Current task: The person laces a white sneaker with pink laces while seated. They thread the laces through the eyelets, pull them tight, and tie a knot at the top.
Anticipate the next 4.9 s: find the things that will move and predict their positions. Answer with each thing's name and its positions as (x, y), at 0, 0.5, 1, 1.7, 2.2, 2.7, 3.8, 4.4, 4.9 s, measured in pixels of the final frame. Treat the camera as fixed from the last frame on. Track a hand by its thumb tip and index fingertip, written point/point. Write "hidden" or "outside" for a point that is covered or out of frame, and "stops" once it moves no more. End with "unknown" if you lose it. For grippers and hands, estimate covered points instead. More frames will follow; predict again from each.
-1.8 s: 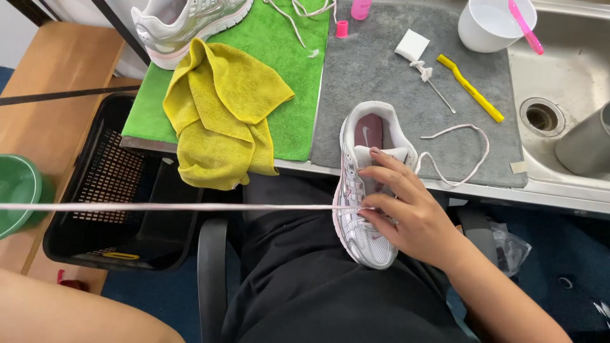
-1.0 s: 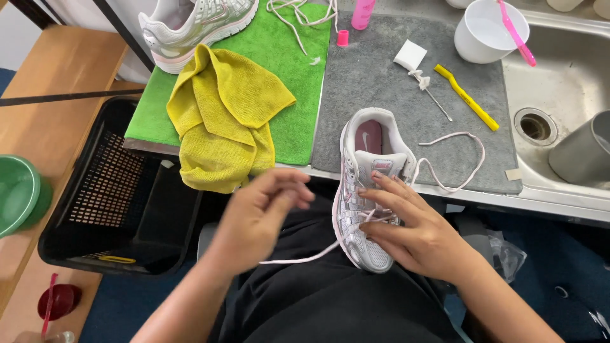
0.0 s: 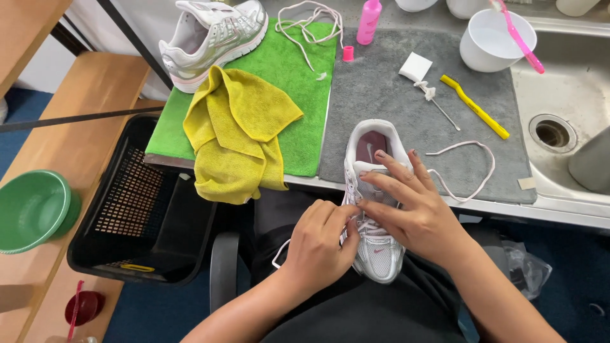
pale pink shoelace: (370, 227) (364, 228) (363, 226) (372, 229) (371, 231) (370, 228) (368, 227) (363, 220) (359, 215)
left hand: (350, 217)/(355, 210) (357, 221)/(343, 208) (357, 213)/(349, 206) (358, 208)/(351, 209) (360, 213)/(352, 212) (361, 209)/(355, 212) (342, 182)/(340, 189) unknown
right hand: (370, 208)/(363, 206) (361, 206)/(360, 207) (359, 205)/(364, 201) (366, 205)/(364, 190) (370, 207)/(372, 192) (369, 207)/(375, 198) (383, 205)/(356, 196) (379, 199)/(355, 197) (387, 195)/(358, 193)

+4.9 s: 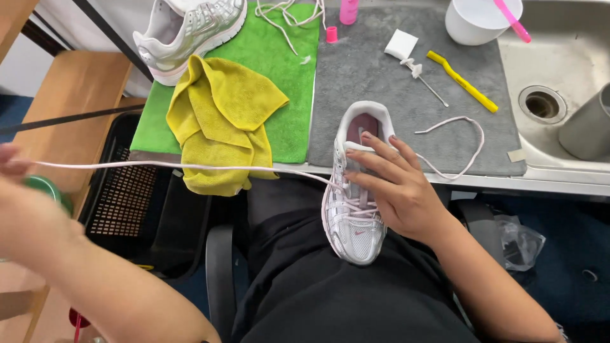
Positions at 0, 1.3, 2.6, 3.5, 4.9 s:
pale pink shoelace: (353, 202) (351, 202) (351, 198) (371, 206) (369, 209)
left hand: outside/(15, 152) (338, 165)/(320, 191) (331, 172)/(330, 181) (357, 200)/(360, 188) (343, 174)/(325, 132)
right hand: (377, 180)/(348, 180) (361, 194)/(360, 202) (363, 203)/(362, 203) (397, 196)/(388, 184) (407, 186)/(408, 174)

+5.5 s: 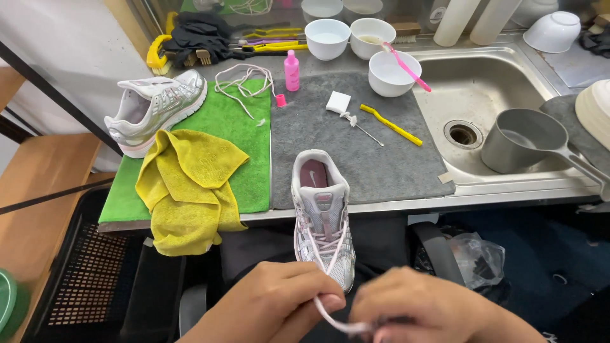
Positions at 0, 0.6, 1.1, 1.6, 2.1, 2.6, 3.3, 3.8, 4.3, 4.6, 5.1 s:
pale pink shoelace: (327, 255) (315, 241) (329, 238) (320, 237) (327, 239) (329, 239) (330, 238) (329, 233) (331, 236) (323, 234) (316, 232)
left hand: (340, 305)/(338, 306) (40, 252)/(63, 215) outside outside (311, 260)/(313, 239) (315, 253)/(318, 238) (324, 236)/(322, 230) (326, 239)/(329, 229) (327, 235)/(322, 237) (306, 229)/(307, 223) (27, 196)/(28, 198)
right hand: (370, 332)/(359, 330) (561, 206)/(562, 209) unknown

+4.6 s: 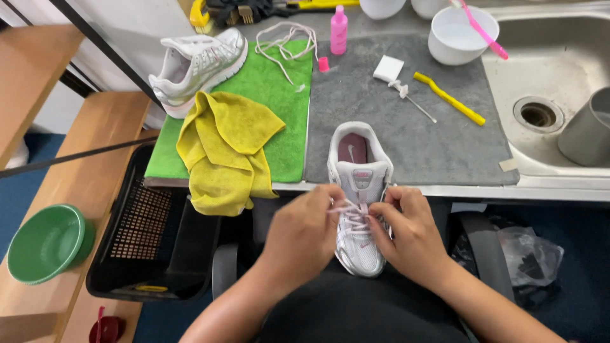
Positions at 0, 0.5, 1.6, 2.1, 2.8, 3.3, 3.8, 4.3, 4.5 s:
left hand: (337, 208)/(340, 201) (79, 149)/(80, 151) (351, 208)/(340, 219) (318, 187)/(312, 205) (273, 153)/(264, 178) (325, 204)/(325, 203) (341, 208)/(339, 208) (341, 208)/(336, 217) (337, 203)/(334, 217)
right hand: (371, 217)/(374, 210) (379, 217)/(375, 195) (378, 202)/(372, 200) (381, 203)/(373, 199) (377, 203)/(372, 203) (388, 215)/(382, 213) (389, 213)/(376, 209) (385, 215)/(374, 209) (383, 214)/(375, 209)

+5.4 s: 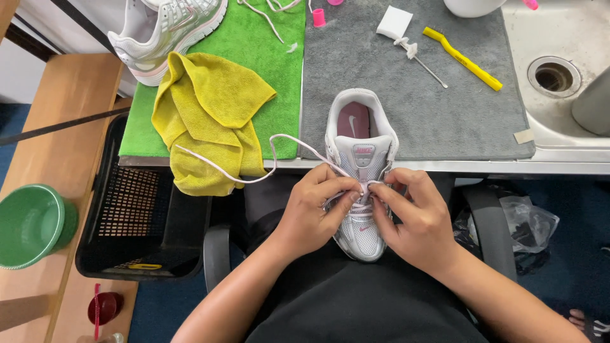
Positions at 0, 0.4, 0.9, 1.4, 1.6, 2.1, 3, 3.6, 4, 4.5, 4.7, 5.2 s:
pale pink shoelace: (363, 192) (364, 193) (363, 191) (362, 194) (360, 195) (361, 194) (381, 195) (375, 194) stops
left hand: (356, 191)/(362, 188) (357, 192)/(358, 189) (356, 192)/(358, 187) (354, 198)/(357, 192) (353, 200)/(355, 194) (356, 196)/(357, 196) (350, 207)/(342, 205) (344, 173)/(338, 155) (358, 182)/(358, 184) (354, 193)/(359, 172) (357, 189)/(364, 163) (342, 188)/(341, 182)
right hand: (376, 195)/(372, 188) (376, 197)/(369, 188) (374, 194)/(373, 191) (375, 198)/(375, 196) (375, 199)/(370, 195) (376, 196)/(371, 191) (542, 169)/(545, 155) (409, 199)/(417, 200) (411, 202)/(417, 203) (482, 196)/(490, 206) (499, 187)/(508, 199) (431, 193)/(439, 158)

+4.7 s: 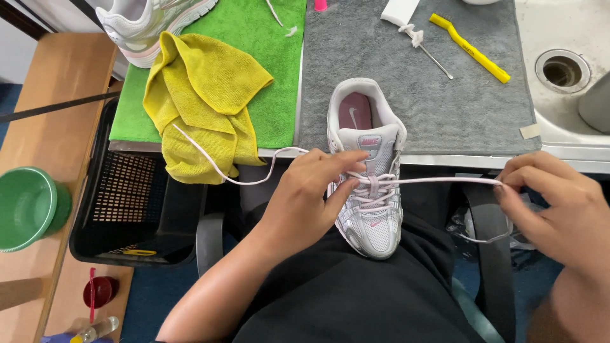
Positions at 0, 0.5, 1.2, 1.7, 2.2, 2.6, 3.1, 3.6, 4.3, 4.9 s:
pale pink shoelace: (374, 187) (375, 188) (379, 191) (373, 190) (365, 190) (365, 190) (363, 191) (361, 188) (381, 192) (380, 194)
left hand: (356, 182)/(364, 155) (341, 180)/(339, 174) (355, 177)/(353, 183) (343, 186)/(332, 188) (317, 170)/(316, 200) (280, 180)/(276, 204) outside/(5, 213) (39, 147)/(40, 157) (374, 170)/(384, 172) (381, 173)/(387, 175)
right hand: (502, 184)/(510, 196) (432, 188)/(442, 152) (407, 188)/(404, 190) (402, 183)/(406, 191) (404, 177)/(402, 185) (442, 170)/(443, 168) unknown

